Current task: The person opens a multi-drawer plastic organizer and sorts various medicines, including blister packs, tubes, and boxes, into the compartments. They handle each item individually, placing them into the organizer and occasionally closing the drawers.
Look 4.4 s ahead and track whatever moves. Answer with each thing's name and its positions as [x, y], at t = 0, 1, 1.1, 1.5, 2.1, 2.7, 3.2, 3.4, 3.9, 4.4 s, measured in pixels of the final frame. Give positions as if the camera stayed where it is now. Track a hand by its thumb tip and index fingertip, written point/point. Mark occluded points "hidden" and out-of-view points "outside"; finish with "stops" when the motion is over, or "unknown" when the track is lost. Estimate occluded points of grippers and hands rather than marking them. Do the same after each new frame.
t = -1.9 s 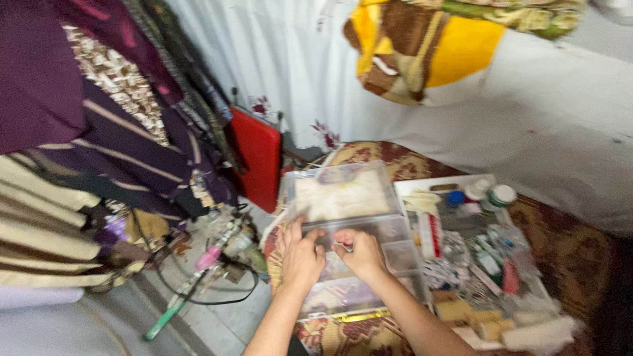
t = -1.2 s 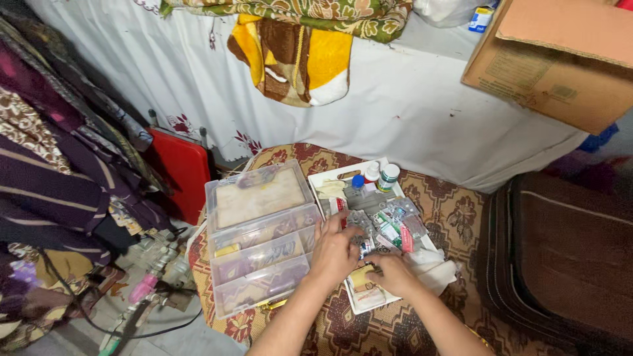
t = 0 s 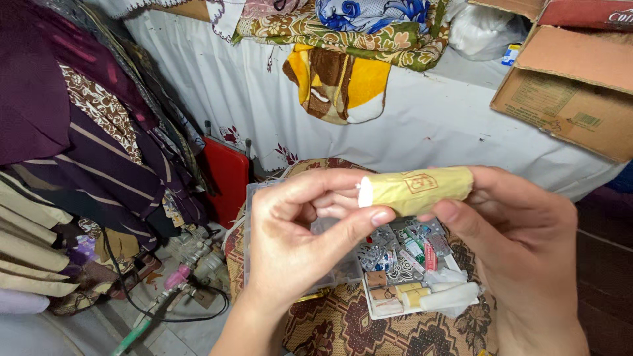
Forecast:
yellow wrapped bandage roll: [415, 190] [300, 125] [282, 144] [264, 199] [252, 232] [257, 226] [257, 226] [257, 226] [257, 226] hidden
red and white Betagenic cream box: [366, 224] [366, 224] [366, 224] [366, 224] [366, 224] [366, 224] [366, 216] [367, 218] [342, 194] [361, 162]
left hand: [375, 217]/[368, 182] [335, 202]/[331, 169] [314, 203]/[309, 172] [251, 214]/[244, 200] [251, 256]/[260, 239] [269, 240]/[273, 233] [290, 228]/[297, 221] [286, 231]/[293, 223] [321, 216]/[317, 181] [330, 196]/[324, 156]
right hand: [443, 204]/[438, 173] [388, 200]/[389, 168] [351, 202]/[351, 173] [297, 219]/[294, 206] [288, 245]/[280, 239] [312, 224]/[308, 221] [364, 227]/[387, 216] [365, 233]/[383, 223] [350, 213]/[349, 189] [394, 203]/[409, 154]

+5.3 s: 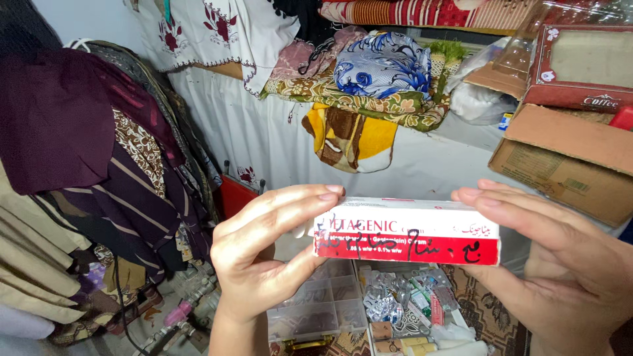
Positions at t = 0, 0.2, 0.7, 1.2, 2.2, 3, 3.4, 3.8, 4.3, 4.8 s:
red and white Betagenic cream box: [405, 232] [395, 233] [357, 230] [344, 222] [335, 232] [327, 230] [316, 233] [265, 249] [247, 255] [199, 251]
left hand: [337, 238]/[325, 195] [332, 239]/[317, 195] [312, 242]/[296, 196] [307, 241]/[297, 200] [303, 244]/[297, 210] [302, 241]/[281, 191] [287, 243]/[279, 211] [286, 272]/[276, 217] [259, 282]/[245, 229] [226, 281]/[209, 229]
right hand: [453, 244]/[488, 193] [448, 242]/[487, 177] [427, 247]/[449, 186] [438, 234]/[444, 197] [434, 236]/[437, 213] [432, 232]/[438, 210] [435, 234]/[438, 208] [403, 265]/[422, 200] [382, 275]/[393, 207] [346, 260]/[362, 196]

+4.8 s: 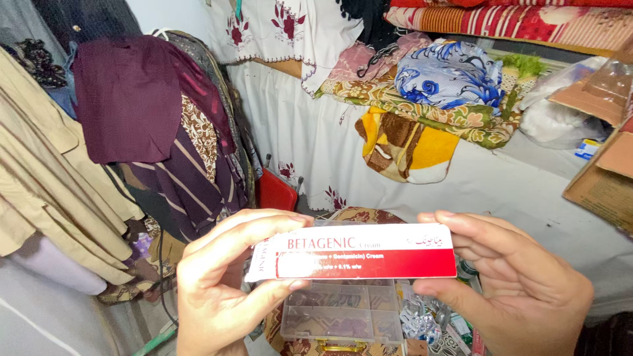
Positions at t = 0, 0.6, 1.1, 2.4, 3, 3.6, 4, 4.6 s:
red and white Betagenic cream box: [358, 252] [432, 287] outside hidden hidden hidden hidden hidden
silver six-pocket blister pack with blue print: hidden hidden hidden hidden [429, 323] [448, 237] [456, 240] [438, 226]
left hand: [303, 278]/[294, 224] [401, 298]/[401, 255] outside [426, 286]/[426, 262] [426, 284]/[427, 261] [406, 225]/[412, 219] [400, 229]/[412, 220] [374, 221]/[385, 208]
right hand: [423, 277]/[449, 213] [476, 321]/[480, 259] outside [425, 330]/[426, 318] [446, 318]/[448, 316] [486, 254]/[485, 250] [522, 249]/[507, 241] [510, 231]/[498, 222]

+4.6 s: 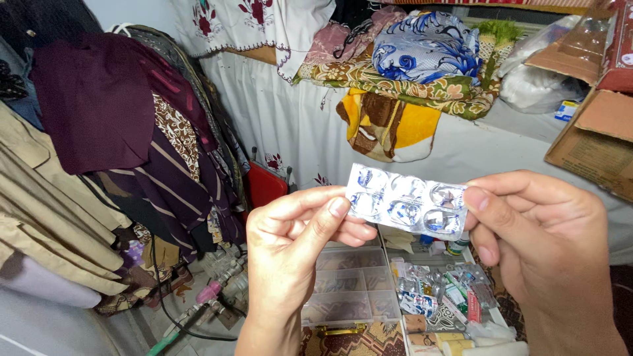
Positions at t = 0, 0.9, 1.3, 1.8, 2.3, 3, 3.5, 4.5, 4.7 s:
silver six-pocket blister pack with blue print: [407, 202] [375, 195] [351, 199] [344, 224] [347, 239] [475, 281] outside hidden hidden
left hand: [339, 203]/[351, 188] [307, 204]/[318, 191] [285, 211]/[294, 195] [286, 228]/[273, 220] [290, 240]/[279, 230] [445, 277]/[444, 264] [555, 346]/[558, 329] [423, 245]/[424, 236] [420, 236]/[419, 227]
right hand: [481, 200]/[470, 192] [449, 181]/[433, 180] [419, 188]/[406, 180] [405, 205]/[417, 206] [405, 254]/[408, 247] [508, 307]/[505, 286] outside [442, 325]/[444, 315] [440, 321]/[444, 314]

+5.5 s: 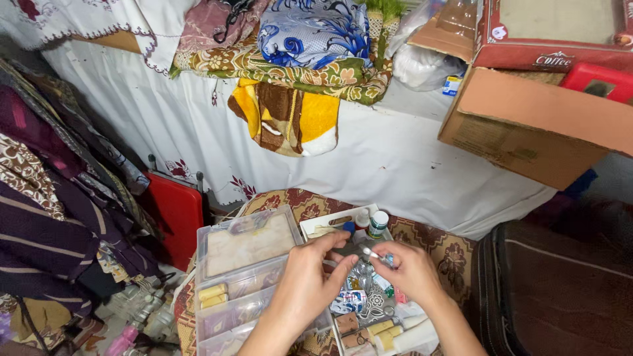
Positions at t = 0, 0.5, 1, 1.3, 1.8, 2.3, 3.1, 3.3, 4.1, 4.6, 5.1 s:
narrow Calpol Plus tablet strip: [377, 255] hidden outside [274, 317] [165, 335] outside [189, 353] outside [290, 288] [285, 272] [277, 276]
left hand: [356, 258]/[349, 234] [347, 301]/[348, 266] [305, 287]/[298, 255] [264, 289]/[245, 239] [178, 308]/[153, 253] [167, 318]/[142, 263] [176, 320]/[162, 322] [180, 291]/[166, 272] [194, 263]/[194, 255] [197, 252]/[197, 244] [199, 247]/[199, 238]
right hand: [375, 265]/[377, 254] [387, 282]/[389, 270] [385, 273]/[395, 239] [372, 258]/[373, 214] [327, 260]/[325, 217] [322, 267]/[322, 218] [294, 283]/[290, 269] [306, 258]/[298, 238] [329, 280]/[327, 278] [330, 269]/[326, 270] [326, 278]/[324, 275]

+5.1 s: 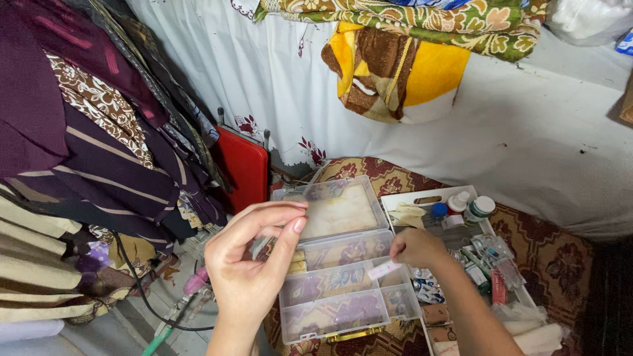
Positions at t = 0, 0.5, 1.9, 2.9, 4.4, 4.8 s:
narrow Calpol Plus tablet strip: [386, 268] [391, 278] [347, 284] hidden hidden hidden
square CipCin blister pack: hidden hidden hidden [487, 278] [570, 312] outside
left hand: [298, 221]/[298, 211] [310, 220]/[309, 212] [298, 236]/[299, 226] [445, 230]/[446, 221] [494, 315]/[495, 289] outside/[529, 341]
right hand: [395, 260]/[393, 257] [406, 273]/[403, 268] [388, 243]/[379, 238] [490, 289]/[496, 281] outside outside

